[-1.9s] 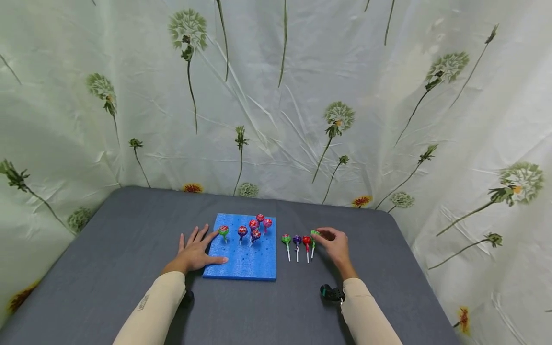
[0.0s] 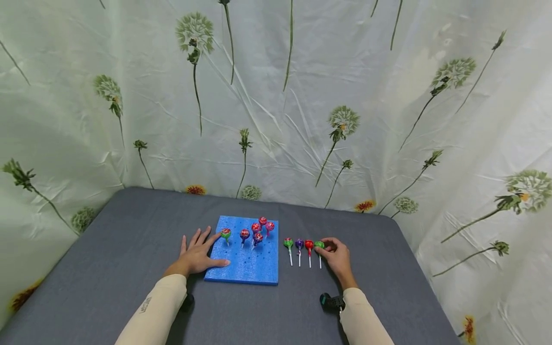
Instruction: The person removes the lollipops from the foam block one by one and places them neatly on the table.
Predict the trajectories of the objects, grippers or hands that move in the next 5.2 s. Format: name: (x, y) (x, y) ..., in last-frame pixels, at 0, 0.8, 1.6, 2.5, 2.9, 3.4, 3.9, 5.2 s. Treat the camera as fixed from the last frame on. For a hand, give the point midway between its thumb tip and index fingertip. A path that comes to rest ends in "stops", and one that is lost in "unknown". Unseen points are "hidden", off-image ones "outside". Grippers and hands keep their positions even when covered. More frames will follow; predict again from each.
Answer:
right hand: (317, 247) (316, 246) (318, 245) (310, 236) (292, 234) (274, 231) (267, 228) (274, 228)

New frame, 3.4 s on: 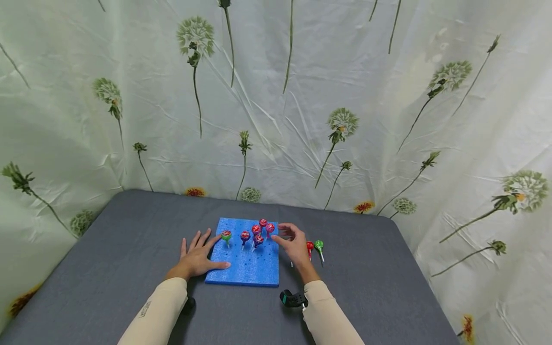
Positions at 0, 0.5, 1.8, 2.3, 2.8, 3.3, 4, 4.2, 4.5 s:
pink lollipop: (270, 230) (269, 230) (276, 230) (282, 240) (289, 250) (293, 267) (292, 277) stops
right hand: (274, 232) (267, 229) (274, 230) (279, 238) (288, 249) (290, 263) (289, 273) stops

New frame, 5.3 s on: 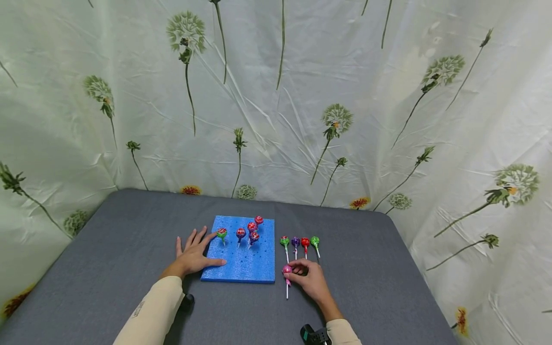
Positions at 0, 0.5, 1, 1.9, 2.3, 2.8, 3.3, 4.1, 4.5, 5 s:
purple lollipop: (254, 239) (254, 239) (254, 239) (254, 239) (253, 239) (253, 239) (253, 238) (275, 240) (287, 247) (298, 259)
right hand: (284, 272) (285, 271) (280, 257) (250, 238) (247, 239) (248, 239) (250, 238) (274, 237) (286, 243) (296, 255)

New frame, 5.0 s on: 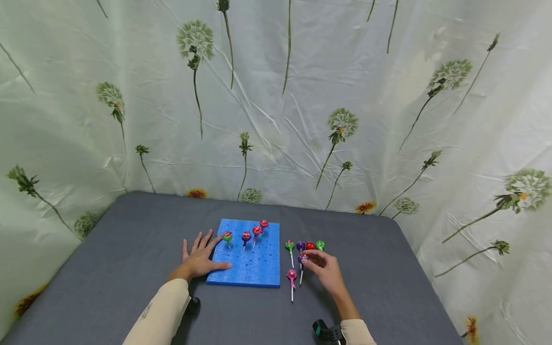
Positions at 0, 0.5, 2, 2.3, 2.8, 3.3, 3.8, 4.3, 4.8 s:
purple lollipop: (303, 263) (306, 273) (303, 279) stops
right hand: (301, 259) (304, 268) (299, 275) (299, 276) (298, 268) (285, 247) (270, 232) (260, 224) (260, 225)

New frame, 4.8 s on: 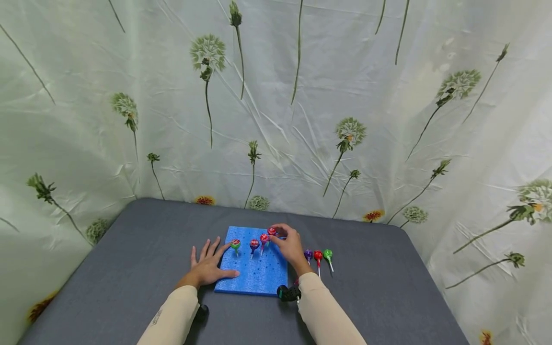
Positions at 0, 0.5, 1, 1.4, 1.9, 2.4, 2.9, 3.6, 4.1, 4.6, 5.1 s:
red lollipop with green stick: (272, 234) (275, 231) (288, 239) (299, 249) (313, 270) (322, 285) (323, 289) stops
right hand: (268, 233) (271, 229) (284, 236) (295, 248) (311, 269) (318, 281) (319, 285) (318, 286) (318, 286) (320, 285) (306, 271)

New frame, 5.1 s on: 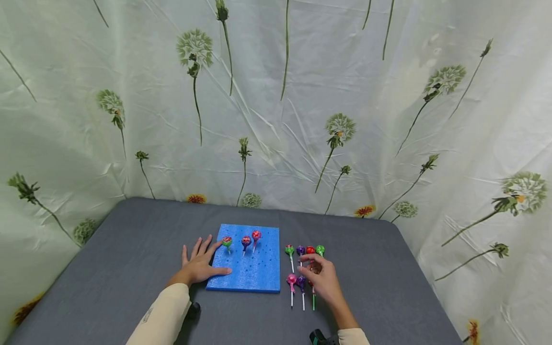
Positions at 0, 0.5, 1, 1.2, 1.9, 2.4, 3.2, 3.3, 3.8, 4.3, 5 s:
pink and red lollipop: (256, 238) (256, 238) (256, 238) (256, 238) (258, 239) (263, 238) (293, 247) (300, 249) (321, 267) (328, 278) (325, 285)
right hand: (297, 267) (272, 244) (255, 235) (251, 236) (254, 238) (260, 235) (292, 247) (298, 249) (317, 264) (326, 275) (322, 280)

